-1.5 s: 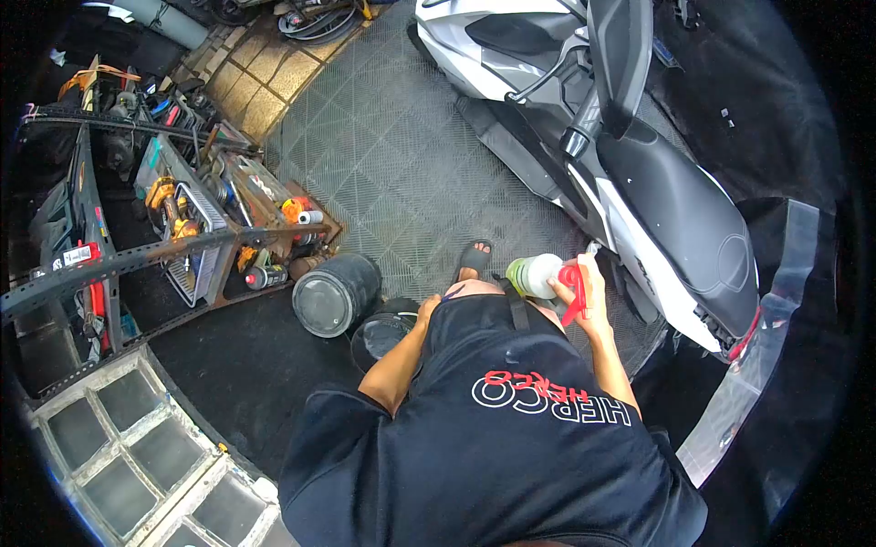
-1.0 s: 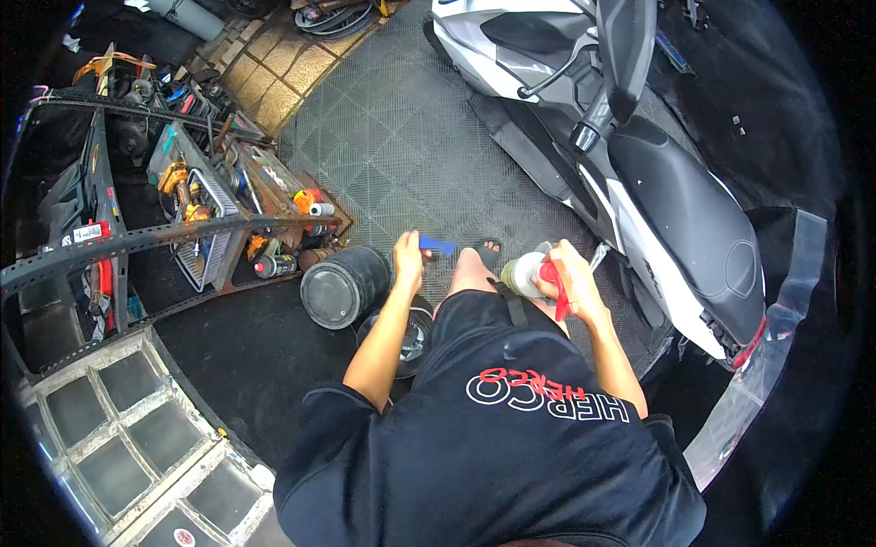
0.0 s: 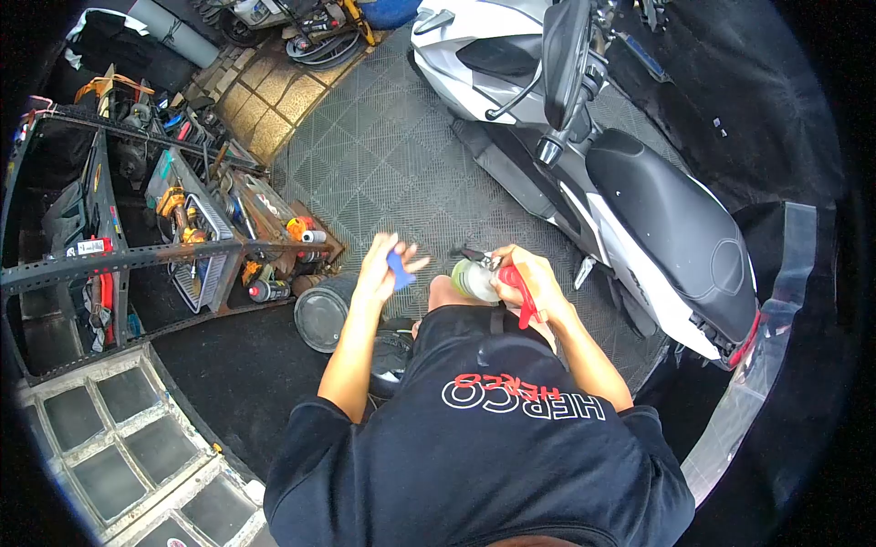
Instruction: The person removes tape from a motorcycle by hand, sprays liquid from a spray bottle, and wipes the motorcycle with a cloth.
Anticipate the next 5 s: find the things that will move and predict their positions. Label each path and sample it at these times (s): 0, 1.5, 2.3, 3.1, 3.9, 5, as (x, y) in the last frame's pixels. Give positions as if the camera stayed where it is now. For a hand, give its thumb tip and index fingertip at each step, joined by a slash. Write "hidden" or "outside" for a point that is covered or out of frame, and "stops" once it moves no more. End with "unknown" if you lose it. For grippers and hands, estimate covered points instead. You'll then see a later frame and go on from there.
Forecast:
spray bottle with red trigger: (487, 280) (603, 345) (621, 350) (601, 340) (590, 343) (450, 409)
small black tool: (472, 254) (607, 317) (628, 327) (608, 317) (591, 316) (424, 397)
left hand: (397, 240)/(396, 245) (547, 337)/(550, 334) (546, 342)/(549, 337) (526, 357)/(534, 348) (456, 372)/(456, 362) (433, 408)/(428, 383)
right hand: (494, 285)/(497, 259) (607, 349)/(614, 329) (623, 353)/(632, 337) (609, 340)/(617, 321) (598, 339)/(604, 319) (448, 410)/(438, 388)

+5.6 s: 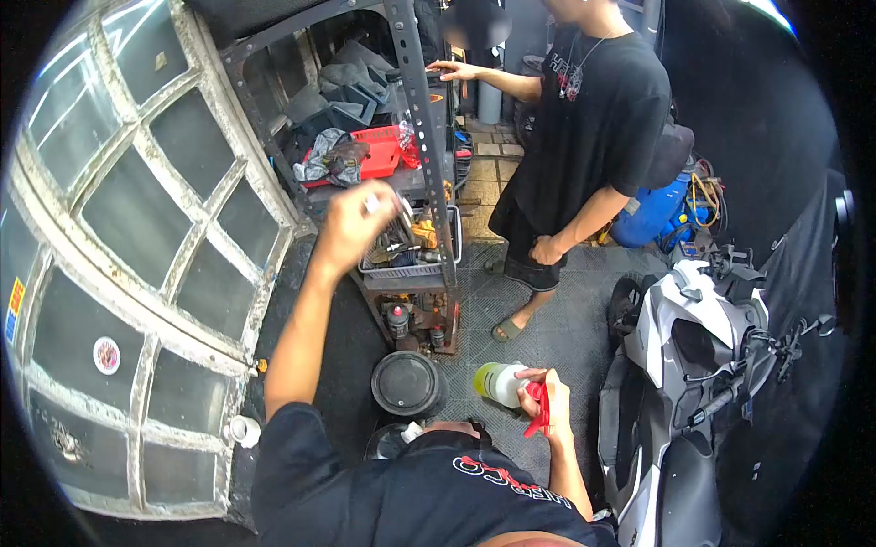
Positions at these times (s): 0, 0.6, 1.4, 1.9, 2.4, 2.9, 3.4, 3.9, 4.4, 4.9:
spray bottle with red trigger: (512, 386) (516, 392) (586, 445) (628, 501) (649, 483) (651, 464) (646, 436) (648, 439) (645, 496) outside
gray cloth: hidden hidden hidden (646, 516) hidden hidden hidden (662, 451) (646, 519) outside
small black tool: (402, 212) (376, 145) hidden hidden hidden hidden hidden hidden hidden hidden
left hand: (396, 206)/(396, 206) (381, 131)/(374, 140) (450, 448)/(447, 449) (538, 466)/(537, 461) (561, 446)/(557, 444) (564, 417)/(559, 412) (559, 409)/(557, 408) (558, 413)/(556, 419) (571, 440)/(568, 441) (560, 525)/(556, 523)
right hand: (519, 391)/(530, 379) (522, 390)/(529, 382) (587, 449)/(592, 441) (626, 504)/(633, 498) (647, 488)/(651, 486) (660, 471)/(652, 471) (648, 441)/(653, 441) (654, 439)/(647, 439) (653, 496)/(646, 494) outside

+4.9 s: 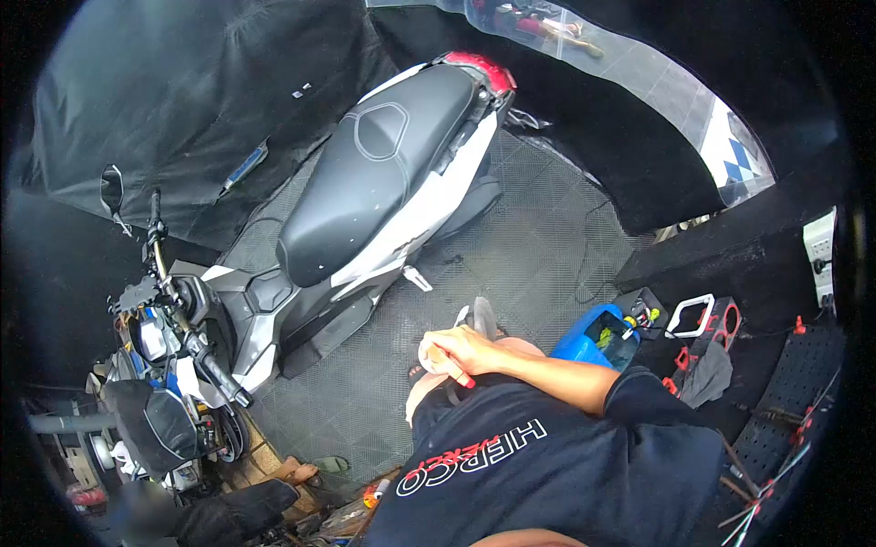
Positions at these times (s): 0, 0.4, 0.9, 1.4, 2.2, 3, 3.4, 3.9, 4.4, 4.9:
spray bottle with red trigger: (438, 357) (473, 331) (458, 323) (384, 354) (315, 408) (284, 421) (258, 427) (256, 411) (340, 400) (450, 315)
gray cloth: (478, 316) (522, 303) (473, 310) (414, 317) (313, 364) (305, 380) (272, 381) (264, 370) (301, 327) (474, 257)
left hand: (421, 414)/(424, 411) (452, 421)/(453, 421) (430, 394)/(418, 379) (394, 357)/(374, 340) (330, 416)/(317, 390) (299, 433)/(282, 394) (275, 432)/(251, 395) (266, 413)/(237, 391) (359, 408)/(332, 371) (455, 319)/(430, 284)
right hand: (432, 352)/(436, 358) (475, 333)/(470, 321) (456, 314)/(458, 318) (428, 318)/(417, 281) (319, 352)/(308, 339) (333, 369)/(318, 351) (304, 343)/(274, 346) (285, 352)/(258, 338) (330, 312)/(322, 299) (475, 244)/(474, 232)

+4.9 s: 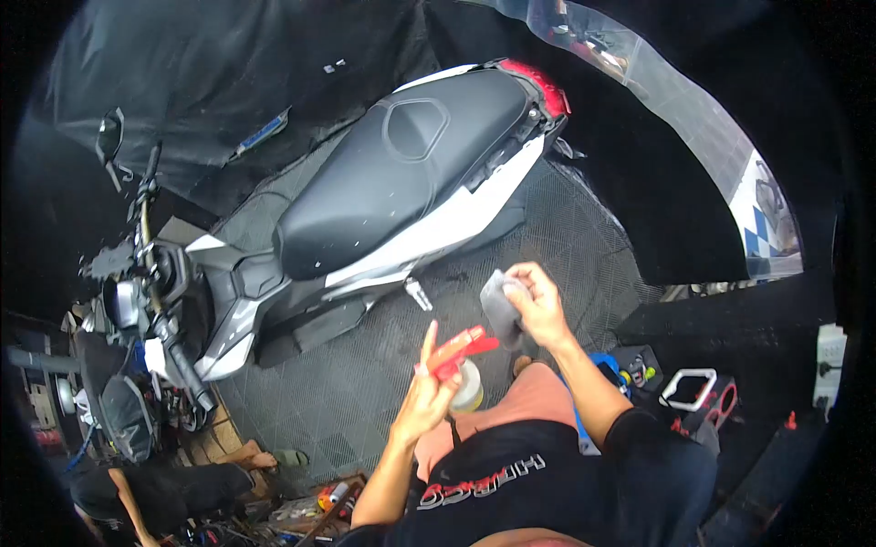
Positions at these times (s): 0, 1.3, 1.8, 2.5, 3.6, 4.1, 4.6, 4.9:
spray bottle with red trigger: (460, 372) (479, 302) (490, 301) (495, 299) (482, 292) stops
gray cloth: (501, 306) (485, 275) (496, 270) (503, 272) (556, 210) (527, 207) (546, 184) (516, 234)
left hand: (466, 379)/(444, 330) (480, 283)/(476, 276) (492, 282)/(488, 275) (498, 280)/(494, 272) (479, 284)/(478, 265) (489, 282)/(489, 264) stops
right hand: (505, 291)/(506, 277) (484, 259)/(479, 259) (495, 257)/(490, 257) (501, 252)/(498, 251) (516, 194)/(513, 195) (537, 171)/(534, 169) (547, 155)/(547, 150) (498, 208)/(499, 206)

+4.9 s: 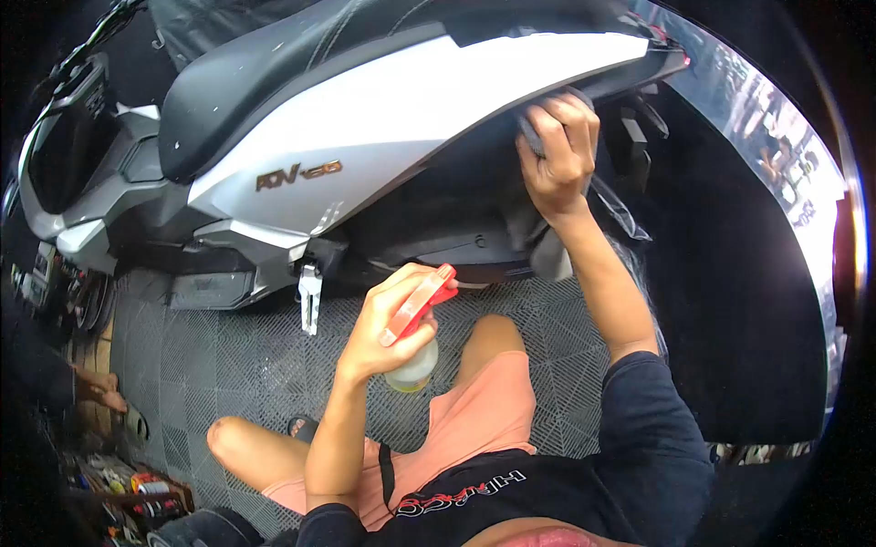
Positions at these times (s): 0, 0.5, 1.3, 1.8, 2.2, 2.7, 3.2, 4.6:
spray bottle with red trigger: (412, 345) (382, 347) (358, 359) (374, 354) (385, 352) (393, 360) (361, 382) (312, 423)
gray cloth: (550, 219) (507, 216) (491, 241) (458, 245) (387, 214) (434, 218) (586, 186) (337, 354)
left hand: (427, 323)/(448, 284) (393, 334)/(408, 289) (362, 351)/(367, 309) (369, 340)/(372, 297) (371, 338)/(366, 293) (380, 339)/(368, 290) (344, 358)/(339, 308) (319, 384)/(315, 350)
right hand: (525, 134)/(530, 109) (439, 181)/(436, 164) (425, 185)/(445, 171) (388, 205)/(401, 186) (385, 202)/(392, 191) (434, 176)/(449, 160) (644, 68)/(653, 61) (333, 324)/(321, 313)

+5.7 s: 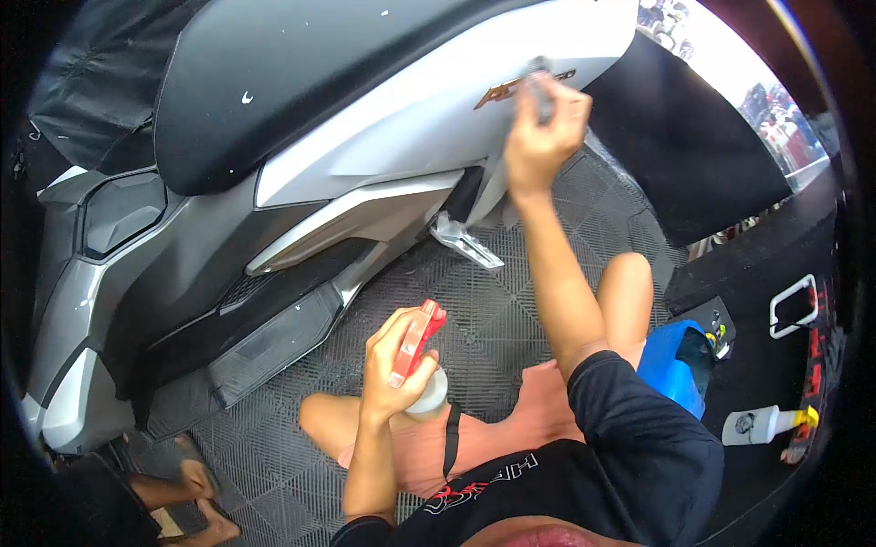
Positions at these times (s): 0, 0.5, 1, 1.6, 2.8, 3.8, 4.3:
spray bottle with red trigger: (422, 375) (440, 378) (462, 391) (473, 371) (480, 348) (508, 345) (486, 376)
gray cloth: (539, 93) (496, 165) (530, 154) (530, 156) (477, 260) (520, 261) (486, 176)
left hand: (425, 354)/(435, 317) (432, 351)/(443, 316) (447, 372)/(442, 333) (461, 357)/(454, 318) (481, 329)/(473, 294) (517, 305)/(510, 276) (487, 348)/(484, 316)
right hand: (516, 94)/(530, 86) (491, 108)/(500, 86) (544, 83)/(555, 72) (534, 102)/(551, 92) (502, 250)/(498, 240) (527, 245)/(518, 239) (487, 179)/(486, 167)

